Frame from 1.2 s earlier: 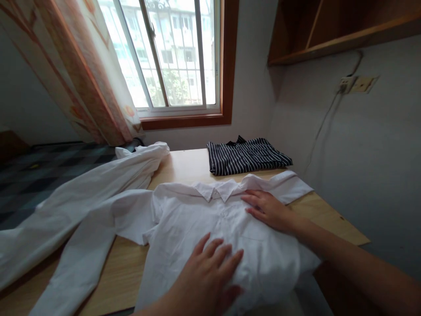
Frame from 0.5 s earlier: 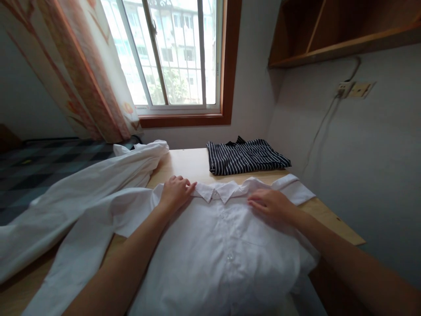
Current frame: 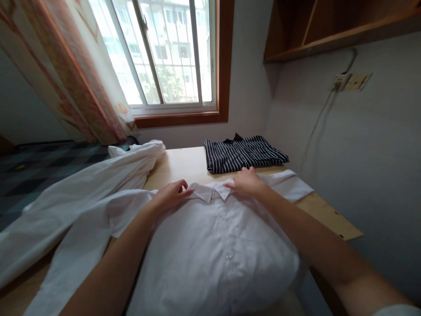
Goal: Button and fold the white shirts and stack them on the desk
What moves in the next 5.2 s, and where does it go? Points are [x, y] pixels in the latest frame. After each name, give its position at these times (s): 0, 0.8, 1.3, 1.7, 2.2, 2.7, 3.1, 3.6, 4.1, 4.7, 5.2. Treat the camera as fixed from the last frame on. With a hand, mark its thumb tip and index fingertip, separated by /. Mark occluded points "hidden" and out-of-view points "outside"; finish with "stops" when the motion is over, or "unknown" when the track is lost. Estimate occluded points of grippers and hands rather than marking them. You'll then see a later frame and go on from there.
white button-up shirt: [222, 244] [223, 227] [224, 224] [226, 226] [225, 226] [223, 226] [220, 228] [219, 230] [228, 242] [231, 236] [232, 239]
left hand: [194, 189]/[187, 192] [186, 166]/[184, 166] [192, 169]/[189, 171] [189, 172]/[188, 171] [213, 175]/[211, 171] [211, 170]/[209, 170] [195, 167]/[191, 165] [187, 176]/[184, 177] [222, 209]/[219, 219] [228, 171]/[242, 165] [224, 173]/[227, 174]
right hand: [224, 184]/[236, 185] [233, 160]/[233, 159] [227, 166]/[231, 164] [235, 168]/[237, 168] [237, 168]/[239, 165] [216, 185]/[214, 184] [213, 186]/[211, 181] [214, 183]/[211, 184] [214, 192]/[212, 195] [216, 211]/[213, 215] [217, 216]/[210, 220]

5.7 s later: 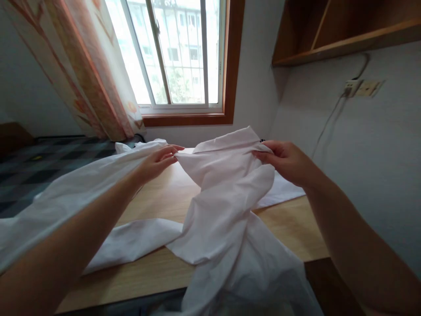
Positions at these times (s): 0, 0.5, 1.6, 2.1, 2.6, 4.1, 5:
white button-up shirt: [224, 219] [229, 212] [235, 221] [229, 231] [223, 242] [230, 248] [220, 233]
left hand: [180, 158]/[182, 156] [152, 118]/[147, 125] [184, 206]/[193, 195] unknown
right hand: [254, 153]/[251, 158] [257, 127]/[253, 142] unknown

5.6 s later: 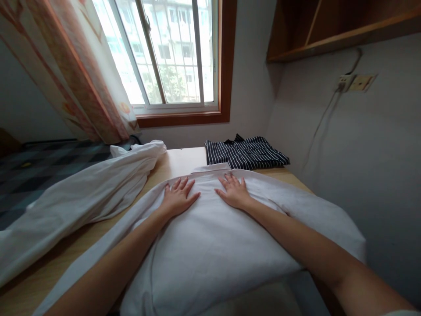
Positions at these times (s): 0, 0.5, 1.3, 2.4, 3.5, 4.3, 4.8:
left hand: [199, 192]/[194, 181] [198, 193]/[193, 181] [177, 194]/[179, 185] [179, 195]/[179, 182] [185, 190]/[195, 181] [213, 195]/[210, 182] [214, 196]/[210, 182]
right hand: [217, 189]/[220, 178] [242, 186]/[243, 177] [260, 185]/[256, 177] [209, 202]/[210, 189] [232, 181]/[231, 175] [234, 179]/[234, 172] [217, 193]/[213, 185]

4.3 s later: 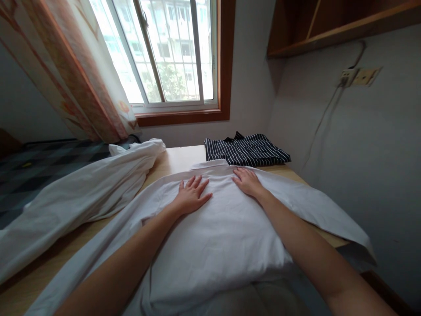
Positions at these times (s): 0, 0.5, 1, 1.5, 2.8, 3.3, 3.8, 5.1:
white button-up shirt: [218, 232] [218, 232] [217, 232] [217, 232] hidden [215, 236] [219, 243] [216, 236]
left hand: [212, 194]/[209, 180] [213, 194]/[209, 181] [210, 192]/[208, 180] [197, 182]/[189, 175] unknown
right hand: [233, 177]/[234, 170] [216, 191]/[212, 183] [230, 179]/[233, 172] [233, 178]/[236, 171] [214, 193]/[214, 184] [215, 193]/[214, 184] [215, 193]/[214, 184] [208, 210]/[219, 217]

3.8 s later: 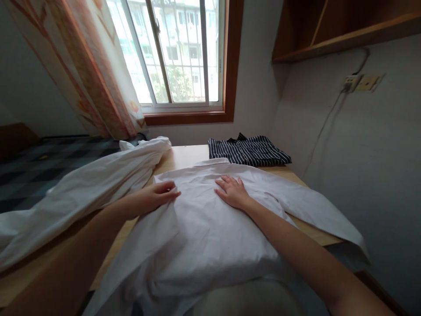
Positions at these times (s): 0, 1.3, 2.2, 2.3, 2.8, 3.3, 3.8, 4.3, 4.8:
white button-up shirt: [217, 232] [215, 228] [216, 226] [216, 226] [217, 225] [215, 224] [214, 225] [216, 222] [218, 224]
left hand: [191, 196]/[178, 197] [194, 190]/[196, 180] [194, 190]/[196, 180] [194, 190]/[196, 181] [194, 190]/[197, 181] [191, 188]/[193, 180] [169, 181]/[167, 172] [173, 210]/[186, 205] [152, 204]/[162, 202]
right hand: [215, 189]/[216, 181] [209, 203]/[219, 210] [224, 193]/[229, 191] [226, 192]/[227, 189] [251, 190]/[247, 189] [242, 177]/[234, 174] [250, 184]/[246, 181] [249, 198]/[234, 192] [270, 184]/[271, 187]

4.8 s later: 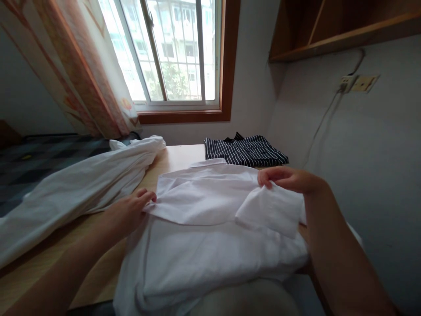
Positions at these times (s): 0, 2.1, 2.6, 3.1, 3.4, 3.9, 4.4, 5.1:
white button-up shirt: [214, 230] [215, 230] [215, 215] [214, 219] stops
left hand: [144, 209]/[155, 206] [167, 175]/[162, 177] [152, 143]/[148, 144] [172, 167]/[167, 157] [187, 179]/[186, 171] [192, 186]/[189, 176] [193, 192]/[191, 180] [194, 187]/[190, 176]
right hand: [270, 187]/[270, 189] [251, 166]/[252, 166] [256, 132]/[256, 130] [239, 154]/[238, 146] [221, 151]/[218, 146] [217, 153]/[222, 150] [217, 144]/[217, 143] [207, 166]/[211, 159]

